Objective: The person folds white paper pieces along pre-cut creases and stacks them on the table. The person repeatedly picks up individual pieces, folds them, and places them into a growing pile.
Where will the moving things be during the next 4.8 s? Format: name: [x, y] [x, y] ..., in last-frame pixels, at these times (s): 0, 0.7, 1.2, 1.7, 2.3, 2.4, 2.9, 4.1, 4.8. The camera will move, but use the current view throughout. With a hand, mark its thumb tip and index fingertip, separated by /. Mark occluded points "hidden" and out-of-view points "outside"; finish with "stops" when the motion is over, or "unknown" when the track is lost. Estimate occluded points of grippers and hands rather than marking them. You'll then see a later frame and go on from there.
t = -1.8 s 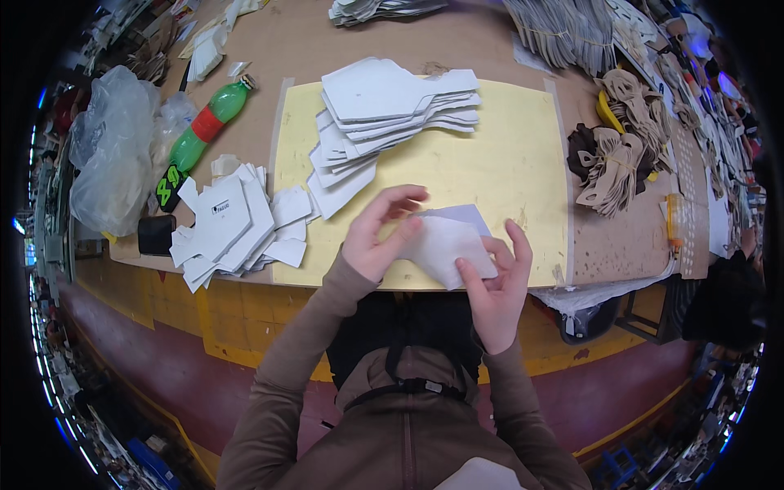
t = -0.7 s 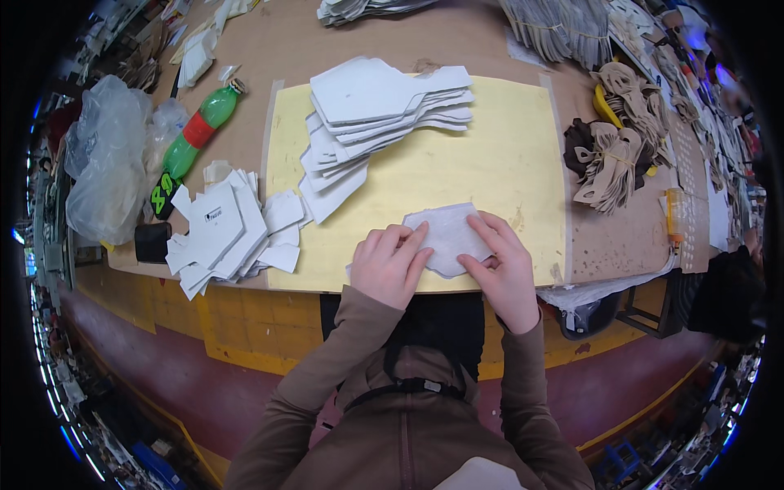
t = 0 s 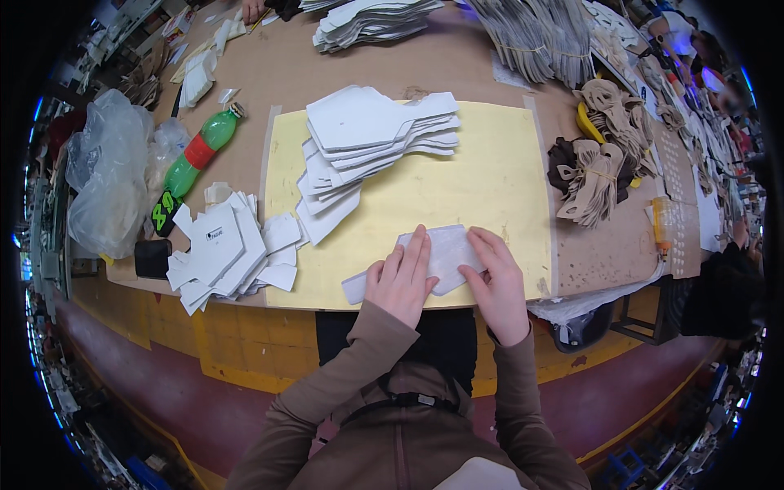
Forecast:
single white cut piece: [443, 256] [443, 253] [411, 312] [248, 215] [254, 216] [251, 220] [243, 234] hidden hidden
pile of white printed pieces: [229, 249] [229, 249] [229, 249] [229, 249] [242, 250] [241, 252] [236, 256] [245, 260] [247, 274]
stack of plain white pieces: [370, 137] [370, 137] [370, 137] [370, 137] [387, 135] [389, 137] [393, 206] [352, 176] [364, 187]
left hand: [431, 281]/[424, 238] [440, 282]/[434, 236] [373, 315]/[378, 299] [236, 236]/[216, 197] [244, 255]/[213, 219] [244, 262]/[213, 226] [242, 278]/[213, 230] [245, 274]/[231, 227] [255, 286]/[224, 226]
right hand: [466, 268]/[472, 234] [470, 259]/[469, 226] [437, 325]/[435, 296] [324, 322]/[312, 294] [386, 115]/[399, 84] [393, 135]/[408, 103] [426, 201]/[415, 171] [381, 190]/[385, 151] [385, 209]/[389, 169]

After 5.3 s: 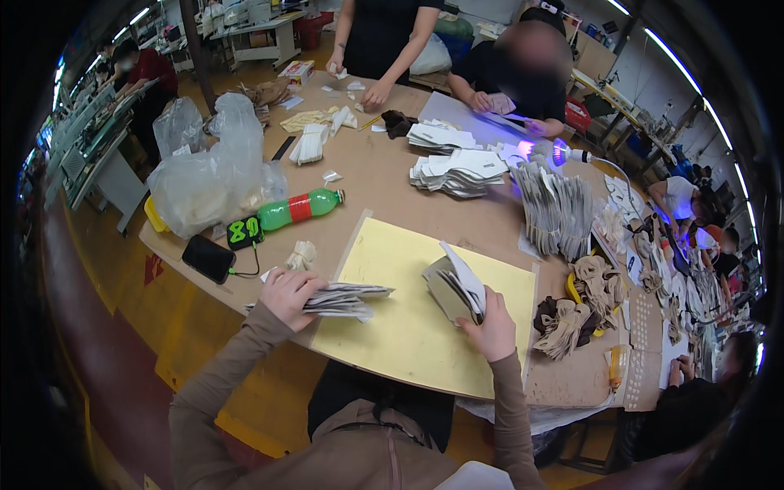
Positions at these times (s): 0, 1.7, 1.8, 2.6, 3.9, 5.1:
pile of white printed pieces: [341, 299] [393, 309] [391, 308] [406, 311] [480, 277] [411, 277]
stack of plain white pieces: [454, 285] [459, 288] [459, 288] [459, 288] [459, 288] [409, 335]
left hand: [317, 311]/[322, 287] [389, 328]/[373, 268] [389, 328]/[368, 266] [392, 338]/[397, 277] [359, 279]/[365, 252] [407, 278]/[418, 276]
right hand: [462, 319]/[483, 287] [385, 336]/[409, 285] [385, 334]/[410, 284] [396, 345]/[428, 287] [492, 270]/[482, 258] [416, 281]/[450, 248]

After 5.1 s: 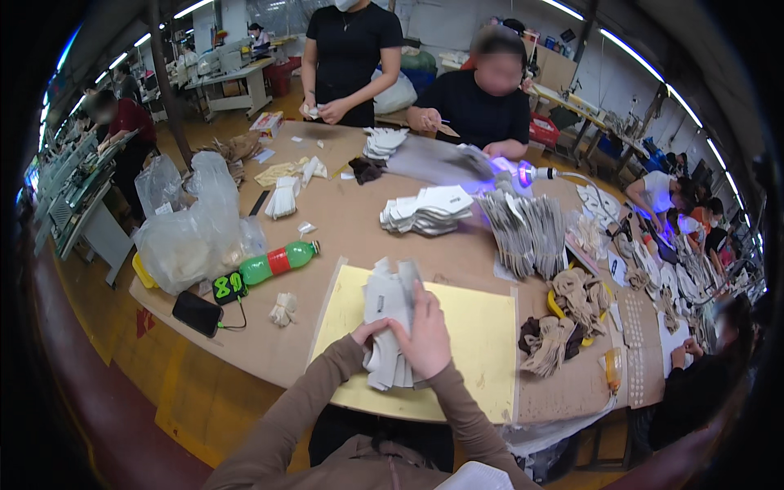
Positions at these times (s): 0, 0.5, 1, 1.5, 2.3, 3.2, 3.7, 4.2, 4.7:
pile of white printed pieces: [390, 318] [338, 194] [349, 205] stops
stack of plain white pieces: [394, 372] [363, 237] [340, 237] stops
thick bundle of white-grey pieces: [512, 235] [512, 235] [512, 235] [512, 235] [505, 238] [378, 351] [372, 355] stops
banded bundle of white-grey pieces: [548, 234] [548, 234] [548, 234] [548, 234] [548, 234] [548, 234] [528, 248] [532, 237] [558, 242]
thin rubber band: hidden hidden hidden hidden hidden [400, 344] [384, 349] stops
left hand: [387, 319]/[398, 316] [326, 183]/[336, 187] [351, 192]/[342, 205] [355, 188]/[336, 159] [502, 251]/[494, 235] [362, 386]/[355, 361] [324, 380]/[321, 369] stops
right hand: [394, 322]/[423, 287] [413, 279]/[434, 260] [407, 280]/[413, 268] [401, 281]/[405, 271] [394, 286]/[402, 277] [410, 271]/[409, 265] [485, 242]/[505, 216] [538, 228]/[557, 220] [574, 233]/[582, 228]

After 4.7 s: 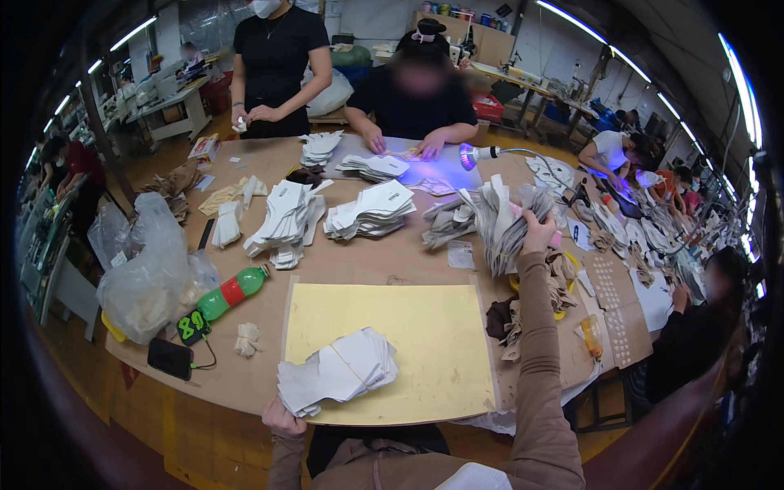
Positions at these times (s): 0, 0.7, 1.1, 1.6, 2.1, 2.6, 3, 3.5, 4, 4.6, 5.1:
thick bundle of white-grey pieces: [341, 371] [341, 371] [341, 371] [341, 371] [341, 371] [341, 371] [341, 371] [341, 371] [359, 384] [362, 397] [368, 401]
banded bundle of white-grey pieces: [508, 224] [613, 307] [571, 358] [570, 378] stops
banded bundle of white printed pieces: [451, 220] [451, 220] [451, 220] [456, 236] [490, 241] [625, 309] [580, 335] stops
thin rubber band: [349, 365] [349, 365] [349, 365] [349, 365] [349, 365] [349, 365] [349, 365] [349, 365] hidden hidden [388, 410]
left hand: [298, 406]/[297, 390] [298, 405]/[297, 391] [299, 407]/[299, 392] [305, 402]/[299, 392] [307, 399]/[302, 389] [294, 405]/[294, 392] [286, 406]/[287, 397] [281, 345]/[283, 331] [369, 413]/[345, 366] [381, 416]/[350, 379] [384, 422]/[364, 384]
right hand: [526, 209]/[534, 202] [633, 287]/[634, 283] [560, 331]/[584, 319] [443, 235]/[478, 214] [513, 242]/[517, 224] [626, 366]/[645, 318] [585, 352]/[601, 329] [563, 348]/[572, 328] [377, 395]/[381, 388] [373, 412]/[378, 410] [396, 411]/[396, 417]

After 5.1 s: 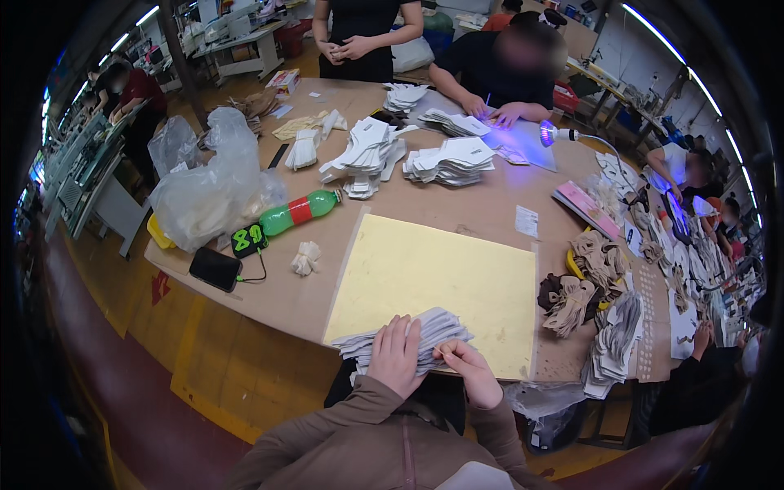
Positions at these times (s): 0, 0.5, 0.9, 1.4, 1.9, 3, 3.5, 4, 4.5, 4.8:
thick bundle of white-grey pieces: [416, 341] [423, 349] [435, 350] [445, 338] [450, 349] [395, 334] [398, 344] [368, 323] [398, 313] [399, 309]
thin rubber band: [437, 350] [464, 346] [489, 343] [494, 338] hidden [459, 343] [492, 345] hidden hidden hidden
left hand: [423, 367]/[417, 321] [424, 369]/[427, 328] [437, 368]/[440, 326] [442, 360]/[442, 316] [432, 375]/[429, 322] [373, 318]/[395, 305] [362, 320]/[396, 308] [339, 309]/[381, 307] [361, 313]/[387, 304] [372, 315]/[387, 304]
right hand: [444, 353]/[442, 361] [474, 339]/[461, 346] [504, 327]/[498, 327] [499, 333]/[494, 332] [509, 313]/[505, 309] [466, 350]/[465, 346] [529, 339]/[530, 337] [586, 353]/[590, 350] [542, 344]/[547, 331] [434, 355]/[444, 315]

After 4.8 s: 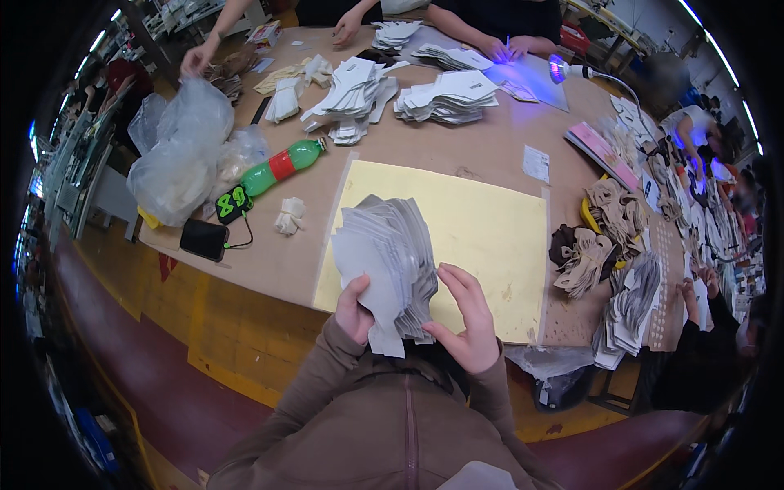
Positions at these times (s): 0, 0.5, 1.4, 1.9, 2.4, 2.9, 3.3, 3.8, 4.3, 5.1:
thick bundle of white-grey pieces: [386, 269] [413, 258] [428, 265] [415, 258] [408, 220] stops
small stack of grey-backed white pieces: hidden hidden [474, 260] [484, 258] [477, 264] [442, 259] [417, 281] [424, 285] [437, 294] [433, 298]
left hand: [362, 274]/[381, 258] [411, 281]/[393, 252] [410, 289]/[391, 253] [406, 287]/[386, 254] [417, 288]/[410, 257] [455, 313]/[458, 264] [409, 305]/[426, 276] [426, 319]/[425, 285] [423, 317]/[419, 280] [410, 307]/[408, 284]
right hand: [428, 320]/[439, 275] [440, 278]/[466, 245] [451, 284]/[480, 252] [479, 276]/[502, 251] [454, 294]/[474, 267] [453, 319]/[465, 281] [458, 299]/[475, 273] [472, 296]/[477, 279] [472, 305]/[474, 279] [472, 315]/[472, 283]

